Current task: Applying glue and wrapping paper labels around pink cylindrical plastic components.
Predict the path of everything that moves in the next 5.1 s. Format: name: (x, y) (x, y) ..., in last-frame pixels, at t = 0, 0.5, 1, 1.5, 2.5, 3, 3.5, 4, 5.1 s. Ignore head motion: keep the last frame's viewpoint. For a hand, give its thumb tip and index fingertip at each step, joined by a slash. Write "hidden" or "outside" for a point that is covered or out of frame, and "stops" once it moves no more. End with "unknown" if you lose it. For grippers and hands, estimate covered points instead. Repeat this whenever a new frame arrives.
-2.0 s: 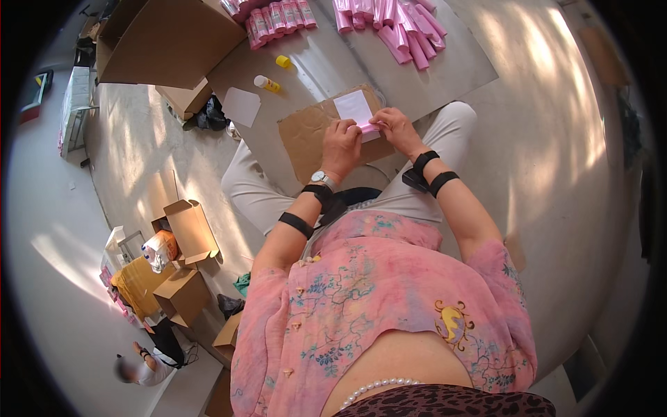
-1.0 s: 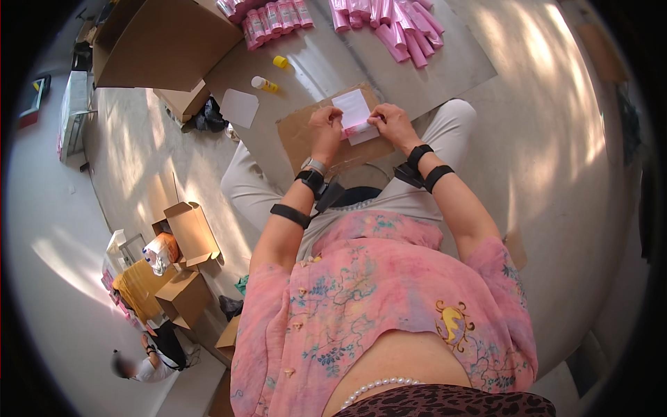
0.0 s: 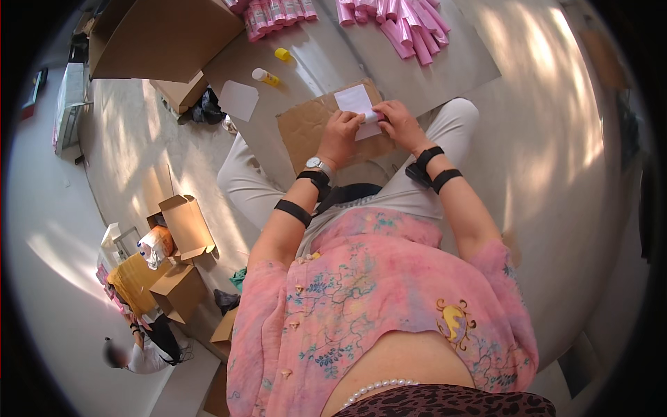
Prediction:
pink plastic roll: (366, 118) (363, 118) (361, 117) (363, 116) (359, 118) (359, 117) (363, 113) (368, 113) (326, 64)
paper label: (357, 107) (356, 108) (357, 108) (357, 107) (355, 106) (355, 106) (355, 103) (358, 104) (321, 54)
left hand: (358, 130)/(365, 117) (352, 128)/(361, 117) (351, 128)/(361, 116) (352, 128)/(361, 117) (352, 128)/(358, 113) (351, 129)/(355, 118) (363, 124)/(363, 119) (363, 125)/(362, 119) (323, 83)/(306, 59)
right hand: (382, 120)/(377, 108) (377, 120)/(374, 110) (376, 118)/(374, 109) (378, 118)/(375, 110) (373, 122)/(368, 112) (373, 122)/(368, 111) (373, 120)/(367, 110) (374, 136)/(368, 124) (331, 86)/(332, 54)

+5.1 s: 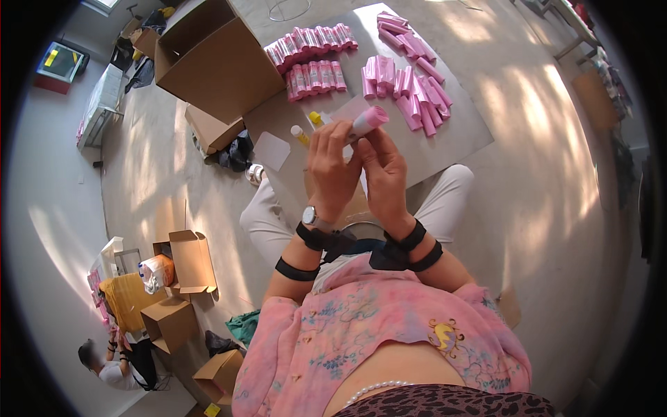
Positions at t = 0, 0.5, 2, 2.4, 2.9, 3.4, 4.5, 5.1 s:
pink plastic roll: (360, 126) (404, 124) (423, 131) (427, 136) (425, 134) (424, 141) stops
paper label: (356, 118) (398, 112) (416, 120) (426, 128) (426, 128) (423, 133) (428, 139) (428, 140)
left hand: (355, 142)/(346, 120) (386, 142)/(403, 120) (409, 149)/(419, 127) (408, 149)/(420, 132) (410, 146)/(418, 131) (407, 153)/(417, 137) (414, 150)/(419, 140) (413, 148)/(418, 138)
right hand: (362, 143)/(364, 119) (403, 140)/(404, 117) (419, 148)/(424, 121) (422, 149)/(423, 126) (423, 145)/(420, 124) (424, 144)/(413, 128) (439, 141)/(415, 131) (456, 139)/(423, 129)

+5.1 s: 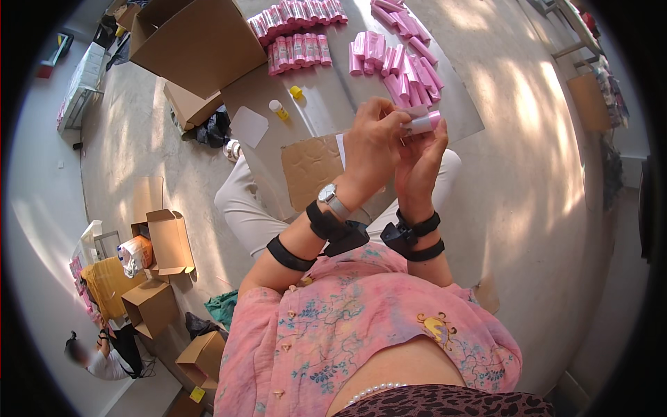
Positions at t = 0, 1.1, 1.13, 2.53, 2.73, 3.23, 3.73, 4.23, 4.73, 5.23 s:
pink plastic roll: (412, 126) (416, 125) (416, 125) (414, 124) (414, 124) (410, 116) (408, 116) (406, 116) (409, 112) (417, 108)
paper label: (417, 122) (421, 121) (421, 121) (418, 121) (418, 121) (414, 113) (412, 113) (410, 113) (413, 109) (421, 103)
left hand: (400, 130)/(406, 119) (407, 128)/(413, 120) (407, 128)/(414, 120) (407, 129)/(415, 120) (405, 128)/(413, 120) (399, 122)/(404, 110) (399, 123)/(401, 112) (393, 120)/(386, 106) (397, 115)/(401, 107) (404, 115)/(410, 101)
right hand: (447, 123)/(411, 109) (452, 121)/(416, 112) (452, 121)/(416, 112) (444, 119)/(411, 112) (443, 118)/(411, 112) (441, 112)/(409, 108) (440, 107)/(402, 107) (438, 109)/(399, 108) (440, 110)/(410, 104) (447, 112)/(414, 100)

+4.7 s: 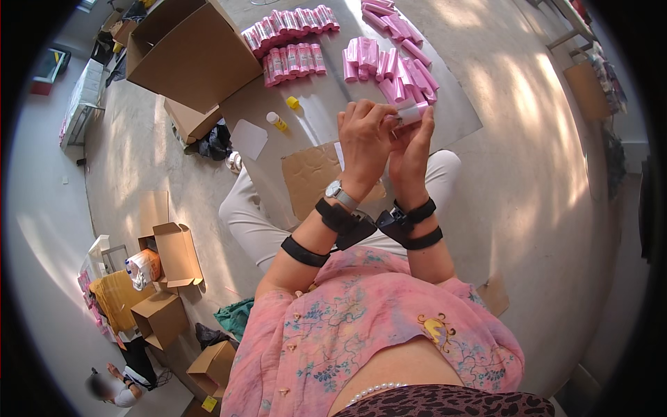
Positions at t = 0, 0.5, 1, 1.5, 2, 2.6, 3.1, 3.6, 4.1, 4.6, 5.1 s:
pink plastic roll: (402, 117) (409, 112) (419, 114) (411, 105) (408, 108) (411, 114) stops
paper label: (406, 113) (412, 107) (417, 105) (408, 93) (407, 97) (412, 105) (408, 103) (408, 107) (412, 110) stops
left hand: (391, 121)/(394, 112) (396, 120)/(402, 106) (408, 131)/(414, 110) (402, 121)/(409, 96) (405, 134)/(415, 101) (411, 142)/(421, 112) (403, 135)/(417, 110) (397, 134)/(408, 110) (394, 118)/(405, 107) (398, 120)/(408, 111) (400, 120)/(406, 114)
right hand: (433, 112)/(403, 108) (439, 114)/(406, 104) (429, 125)/(415, 107) (422, 118)/(418, 95) (423, 126)/(417, 103) (426, 131)/(420, 110) (422, 127)/(414, 107) (410, 128)/(413, 108) (410, 126)/(414, 108) stops

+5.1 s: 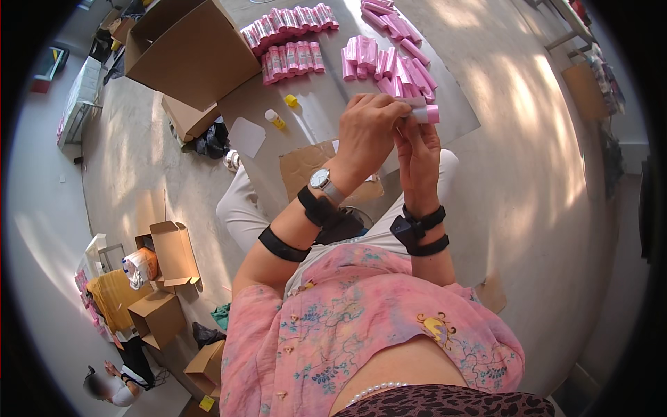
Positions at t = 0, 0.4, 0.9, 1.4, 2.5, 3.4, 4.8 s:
pink plastic roll: (409, 115) (409, 111) (406, 109) (402, 109) (409, 113) (391, 123) (364, 137)
paper label: (414, 111) (414, 109) (412, 108) (409, 108) (415, 112) (391, 123) (364, 136)
left hand: (400, 118)/(406, 113) (398, 113)/(405, 108) (402, 108)/(402, 104) (395, 108)/(395, 106) (392, 117)/(405, 107) (372, 136)/(390, 122) (340, 151)/(338, 134)
right hand: (411, 122)/(411, 107) (411, 116)/(409, 103) (409, 113)/(408, 101) (405, 110)/(403, 102) (452, 117)/(413, 100) (410, 114)/(391, 113) (371, 154)/(367, 124)

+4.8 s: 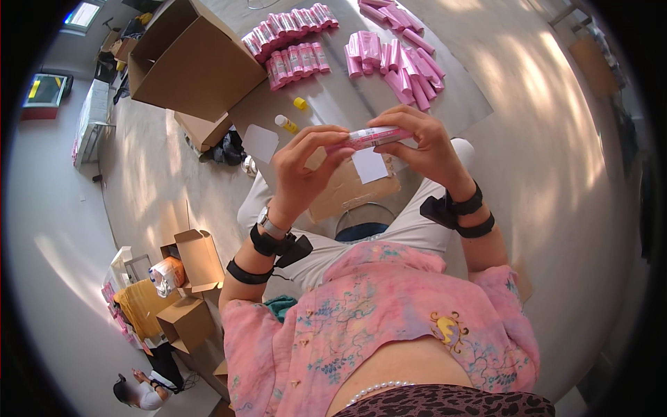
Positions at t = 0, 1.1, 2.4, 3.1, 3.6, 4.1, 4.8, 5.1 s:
pink plastic roll: (370, 137) (355, 144) (324, 71) (289, 57) stops
paper label: (370, 136) (355, 144) (324, 71) (289, 58) stops
pink plastic roll: (352, 60) (352, 60) (352, 60) (352, 59) (340, 75) (362, 122) (329, 144) (331, 143)
left hand: (348, 153)/(343, 136) (338, 146)/(336, 140) (327, 78)/(315, 78) (351, 70)/(339, 68) (344, 86)/(333, 87) (352, 142)/(357, 133) (337, 164)/(331, 144) (343, 165)/(340, 146)
right hand: (379, 153)/(372, 123) (367, 144)/(362, 145) (350, 110)/(351, 101) (369, 125)/(368, 116) (374, 129)/(372, 122) (371, 118)/(362, 118) (345, 133)/(341, 128) (342, 142)/(339, 132)

